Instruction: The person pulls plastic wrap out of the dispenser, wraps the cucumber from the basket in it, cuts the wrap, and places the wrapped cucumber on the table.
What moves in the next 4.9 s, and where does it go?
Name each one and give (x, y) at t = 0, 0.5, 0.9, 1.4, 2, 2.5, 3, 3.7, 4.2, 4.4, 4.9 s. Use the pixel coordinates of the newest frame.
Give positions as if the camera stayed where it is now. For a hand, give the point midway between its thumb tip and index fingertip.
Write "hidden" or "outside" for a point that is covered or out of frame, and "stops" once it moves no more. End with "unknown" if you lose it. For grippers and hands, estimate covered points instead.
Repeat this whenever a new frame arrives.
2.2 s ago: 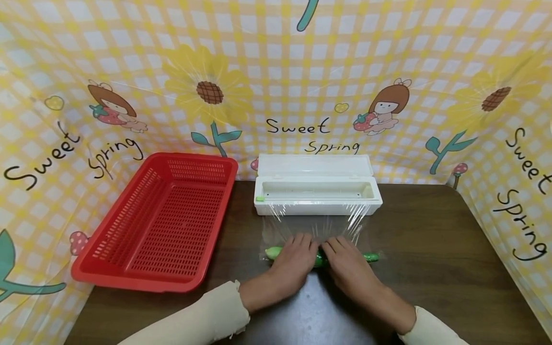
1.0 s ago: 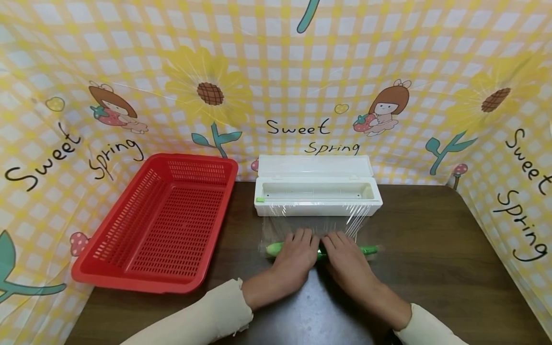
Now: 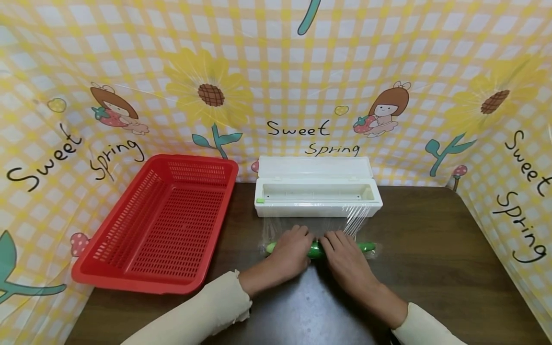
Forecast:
green cucumber: (319, 249) (320, 247) (319, 246) (319, 244) (320, 241) (319, 238) (319, 235) (319, 232) (318, 229) stops
left hand: (300, 248) (296, 242) (296, 242) (295, 240) (300, 235) (299, 234) (300, 235) (298, 225) stops
right hand: (317, 246) (315, 244) (314, 243) (316, 239) (314, 237) (313, 235) (317, 232) (317, 228) stops

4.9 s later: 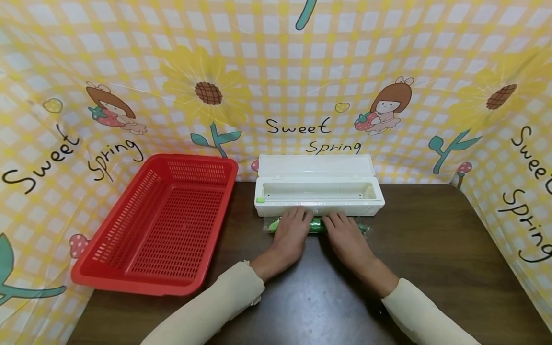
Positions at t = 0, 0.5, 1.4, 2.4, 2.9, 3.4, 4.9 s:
clear plastic wrap sheet: (318, 216) (318, 216) (318, 217) (318, 217) (314, 216) (288, 221) (288, 221)
left hand: (296, 223) (295, 224) (294, 223) (292, 219) (250, 206) (251, 200) (252, 200)
right hand: (318, 223) (318, 225) (317, 226) (315, 228) (305, 221) (284, 204) (251, 199)

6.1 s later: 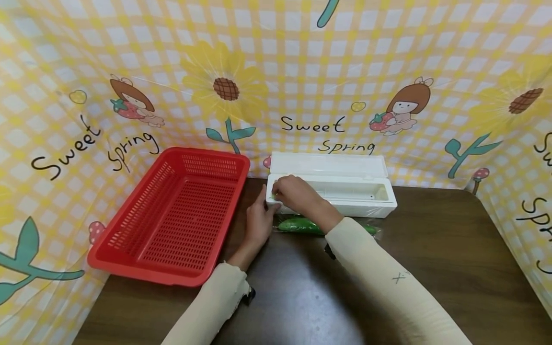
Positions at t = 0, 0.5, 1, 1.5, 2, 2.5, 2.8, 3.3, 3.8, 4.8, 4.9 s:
clear plastic wrap sheet: (299, 218) (299, 218) (299, 218) (328, 217) (329, 218) (329, 219) (330, 219) (331, 219) (330, 226) (332, 242) (332, 241)
small green slide cutter: (273, 196) (277, 196) (305, 198) (384, 200) (393, 201) stops
left hand: (264, 192) (265, 192) (266, 194) (266, 194) (265, 194) (263, 196) (264, 202) (274, 208) (275, 218) (273, 239) (272, 239)
right hand: (266, 196) (271, 197) (298, 199) (372, 202) (382, 203) (381, 211) (375, 210) (370, 214) (373, 227) (370, 248) (368, 246)

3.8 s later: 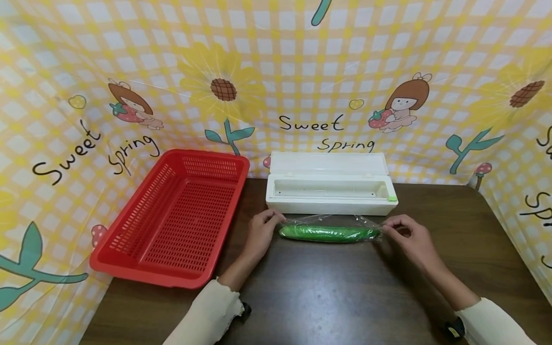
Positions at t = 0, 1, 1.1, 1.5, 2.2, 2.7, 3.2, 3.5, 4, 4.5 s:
clear plastic wrap sheet: (329, 225) (332, 241) (332, 240) (333, 237) (331, 235) (333, 232) (334, 230) stops
left hand: (275, 218) (273, 238) (273, 239) (273, 236) (308, 228) (309, 228) (307, 228) (303, 227) (305, 228) (312, 224)
right hand: (373, 226) (371, 247) (369, 245) (371, 236) (340, 233) (338, 240) (338, 240) (337, 238) (338, 231) (339, 230)

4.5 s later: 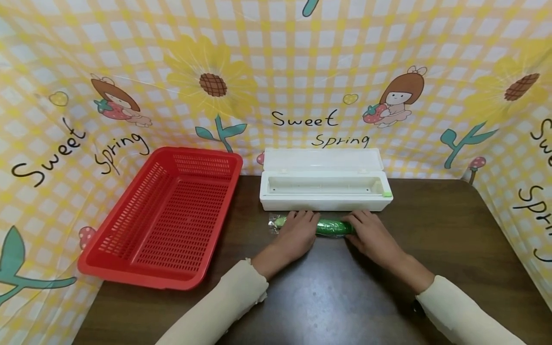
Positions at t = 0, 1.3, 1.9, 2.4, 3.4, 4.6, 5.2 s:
left hand: (307, 222) (300, 225) (298, 235) (307, 230) (300, 218) (293, 209) (296, 225)
right hand: (334, 227) (349, 234) (348, 236) (343, 236) (348, 229) (352, 226) (356, 223)

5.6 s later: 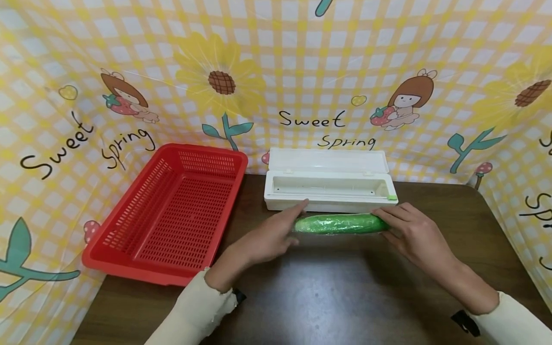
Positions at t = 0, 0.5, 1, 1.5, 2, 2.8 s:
green cucumber: (342, 224) (342, 226) (337, 230) (331, 233) (325, 230) (325, 233)
clear plastic wrap sheet: (342, 224) (342, 226) (337, 230) (331, 233) (325, 230) (325, 233)
left hand: (297, 219) (306, 228) (294, 229) (305, 229) (293, 226) (294, 225)
right hand: (366, 223) (365, 222) (361, 228) (343, 232) (333, 229) (339, 229)

